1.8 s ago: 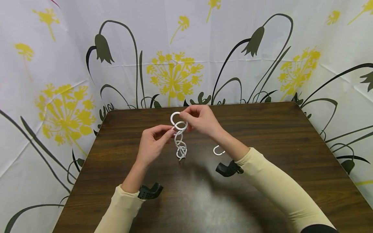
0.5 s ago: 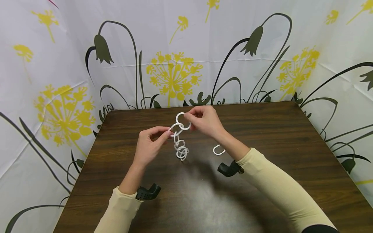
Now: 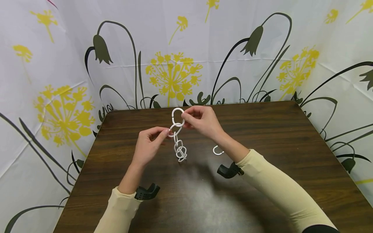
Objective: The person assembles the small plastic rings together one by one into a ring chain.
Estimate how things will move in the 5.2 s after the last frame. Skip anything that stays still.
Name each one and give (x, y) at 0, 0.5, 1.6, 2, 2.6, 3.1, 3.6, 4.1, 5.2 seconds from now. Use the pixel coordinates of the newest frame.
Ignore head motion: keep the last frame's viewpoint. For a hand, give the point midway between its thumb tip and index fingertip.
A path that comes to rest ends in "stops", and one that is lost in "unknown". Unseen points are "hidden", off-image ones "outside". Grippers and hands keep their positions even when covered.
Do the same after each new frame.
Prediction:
white plastic ring: (178, 117) (175, 119) (174, 122) (175, 123) (175, 124) (175, 125) (178, 126) (181, 127) (177, 126)
white plastic ring: (219, 150) (219, 150) (219, 150) (218, 150) (214, 147) (202, 127) (190, 117) (183, 120) (185, 113)
right hand: (175, 117) (173, 120) (209, 144) (210, 146) (208, 142) (194, 123) (182, 113) (175, 117) (179, 112)

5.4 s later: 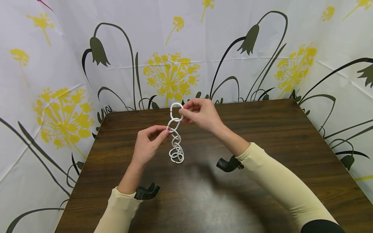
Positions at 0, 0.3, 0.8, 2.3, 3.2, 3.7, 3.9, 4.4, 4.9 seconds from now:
white plastic ring: (177, 112) (174, 114) (173, 117) (173, 120) (174, 121) (176, 123) stops
white plastic ring: hidden hidden hidden (216, 130) (184, 104) (174, 115) (173, 117) (176, 119) (178, 116)
left hand: (162, 130) (161, 124) (163, 121) (162, 123) (162, 124) (163, 125) stops
right hand: (175, 112) (172, 114) (172, 117) (211, 132) (180, 103) (170, 113) (169, 115) (172, 116) (175, 113)

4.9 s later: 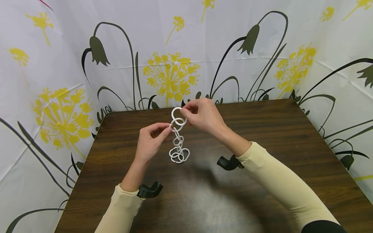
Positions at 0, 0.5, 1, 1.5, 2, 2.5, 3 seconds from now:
white plastic ring chain: (178, 141) (186, 140) (192, 143) (199, 149) stops
white plastic ring: (178, 125) (186, 125) hidden hidden hidden hidden hidden
white plastic ring: (179, 116) (186, 114) (197, 117) (213, 120) (232, 127) (240, 141) (241, 145)
left hand: (165, 128) (165, 133) (165, 147) (161, 154) (155, 159) stops
right hand: (175, 113) (180, 111) (192, 114) (209, 117) (226, 124) (234, 138) (236, 142)

